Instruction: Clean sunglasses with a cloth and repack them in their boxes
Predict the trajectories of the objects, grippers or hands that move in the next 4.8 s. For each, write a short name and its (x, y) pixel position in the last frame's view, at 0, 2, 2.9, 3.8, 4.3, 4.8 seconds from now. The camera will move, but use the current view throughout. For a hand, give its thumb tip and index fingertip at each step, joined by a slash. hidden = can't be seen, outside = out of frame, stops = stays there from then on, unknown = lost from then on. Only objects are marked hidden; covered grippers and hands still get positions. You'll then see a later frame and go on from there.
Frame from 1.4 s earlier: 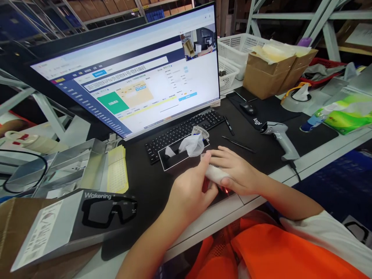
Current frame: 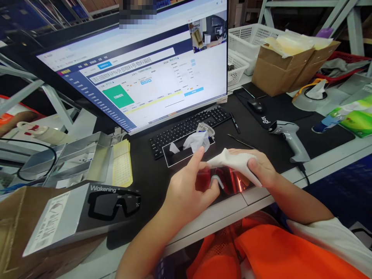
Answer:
red-lens sunglasses with gray arms: (221, 179) (152, 139) (172, 157) (166, 146) (174, 155) (171, 153)
small crumpled white wipe: (237, 162) (269, 114) stops
large white cleaning tissue: (317, 90) hidden (183, 138) (215, 109) (183, 130) (199, 112)
left hand: (211, 178)/(202, 146) (156, 136)/(163, 129) (168, 150)/(175, 140) (160, 141)/(166, 135) (175, 148)/(179, 139) (167, 151)/(176, 141)

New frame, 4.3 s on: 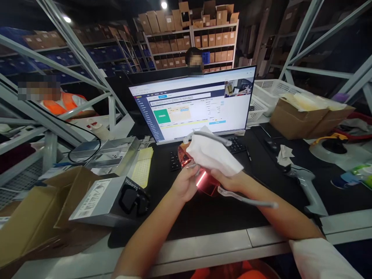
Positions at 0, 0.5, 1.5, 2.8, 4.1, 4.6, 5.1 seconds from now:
red-lens sunglasses with gray arms: (198, 170) (197, 168) (203, 174) (202, 174) (187, 164) (184, 155) (166, 149)
large white cleaning tissue: (213, 153) (228, 143) (229, 142) (232, 149) hidden hidden hidden
left hand: (200, 165)/(203, 159) (196, 166)/(201, 159) (205, 171)/(208, 164) (202, 173)/(205, 165) (194, 162)/(193, 158) (191, 156)/(188, 150) (172, 148)/(170, 144)
right hand: (210, 173)/(197, 156) (236, 139)/(218, 137) (231, 154)/(218, 142) (241, 144)/(223, 141) unknown

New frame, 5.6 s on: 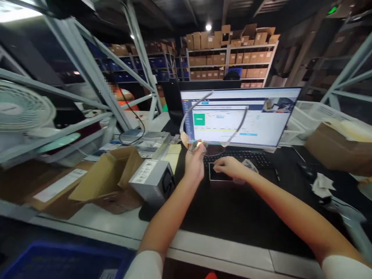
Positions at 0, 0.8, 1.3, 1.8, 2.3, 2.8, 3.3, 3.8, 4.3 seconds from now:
red-lens sunglasses with gray arms: (201, 145) (210, 146) (217, 150) (219, 154) (219, 154) (219, 157) (223, 160) (226, 165) (223, 157)
small translucent temple sleeve: (243, 158) (276, 149) (279, 151) (279, 148) (279, 149) (274, 148) (273, 148) (268, 151) hidden
left hand: (204, 143)/(200, 141) (207, 146)/(200, 140) (219, 153)/(212, 145) (218, 156)/(213, 146) (218, 155)/(214, 146) (216, 156)/(215, 147) (220, 158)/(220, 151) (224, 162)/(225, 157) (226, 159)/(217, 151)
right hand: (214, 168)/(215, 171) (276, 148)/(275, 153) (280, 151)/(278, 153) (280, 147)/(278, 152) (278, 149)/(279, 153) (274, 149)/(276, 153) (273, 147)/(275, 156) (270, 149)/(270, 157) (249, 153)/(255, 161)

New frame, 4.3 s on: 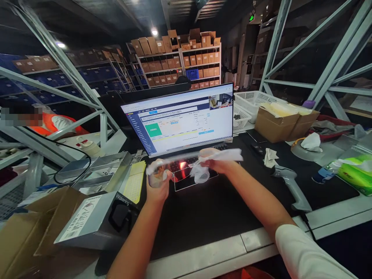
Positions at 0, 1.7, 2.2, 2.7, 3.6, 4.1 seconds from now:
red-lens sunglasses with gray arms: (173, 170) (154, 165) (153, 164) (149, 167) (188, 181) (185, 184)
translucent white protective bag: (199, 173) (197, 169) (215, 182) (237, 198) (211, 201) (216, 205)
left hand: (174, 171)/(166, 164) (154, 163)/(154, 161) (150, 164)/(151, 160) (152, 166)/(150, 162) (189, 180)/(192, 175) (183, 186)/(178, 177)
right hand: (197, 156)/(207, 161) (206, 162)/(205, 166) unknown

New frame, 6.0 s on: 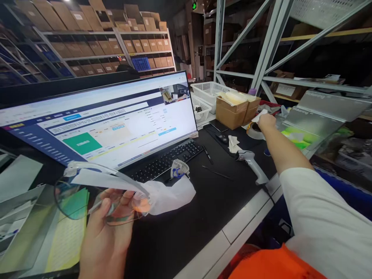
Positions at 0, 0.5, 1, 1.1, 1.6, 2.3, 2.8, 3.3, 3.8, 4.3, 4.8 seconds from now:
red-lens sunglasses with gray arms: (102, 200) (94, 199) (108, 198) (113, 195) (119, 205) (133, 204) (142, 199) (139, 200) (129, 199) (135, 209) (180, 230)
large white cleaning tissue: (260, 116) (260, 122) (260, 127) stops
translucent white protective bag: (167, 195) (165, 194) (166, 195) (167, 196) (152, 209) (154, 208) (161, 204) (160, 204) (151, 206) (168, 219) (199, 219)
left hand: (111, 195)/(111, 191) (106, 192)/(104, 191) (108, 197)/(105, 193) (113, 197)/(109, 193) (124, 218)/(105, 216) (136, 220)/(110, 219) (144, 213)/(125, 210) (143, 215)/(121, 214) (131, 214)/(108, 214) (140, 217)/(123, 214) (174, 230)/(164, 221)

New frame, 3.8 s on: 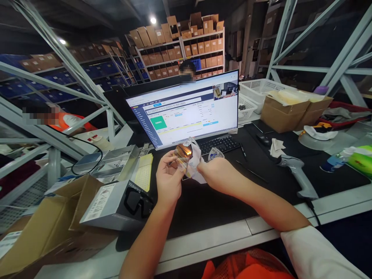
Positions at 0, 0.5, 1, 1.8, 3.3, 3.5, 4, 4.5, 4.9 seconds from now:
red-lens sunglasses with gray arms: (185, 157) (189, 163) (214, 188) (198, 161) (194, 171) (190, 183) (237, 154) (253, 149) (273, 143)
translucent white protective bag: (196, 167) (207, 177) (229, 187) (211, 167) (195, 170) (190, 185) (237, 154) (212, 152) (270, 144)
clear lens insert in plastic wrap: (216, 154) (216, 154) (216, 154) (216, 154) (216, 154) (216, 154) (216, 154) (210, 138) (213, 175)
left hand: (187, 165)/(175, 160) (192, 168)/(182, 164) (210, 186)/(206, 176) (197, 172)/(200, 172) (179, 171)/(182, 170) (190, 169)/(194, 168) (207, 149)/(207, 150) (200, 137)/(206, 139) (208, 164)/(212, 162)
right hand: (202, 172)/(202, 173) (212, 160)/(218, 166) (213, 178)/(217, 180) (205, 152)/(212, 157) (207, 157)/(206, 158) (197, 188)/(185, 168) (226, 138)/(229, 151) (216, 145)/(220, 154) (298, 109)/(281, 126)

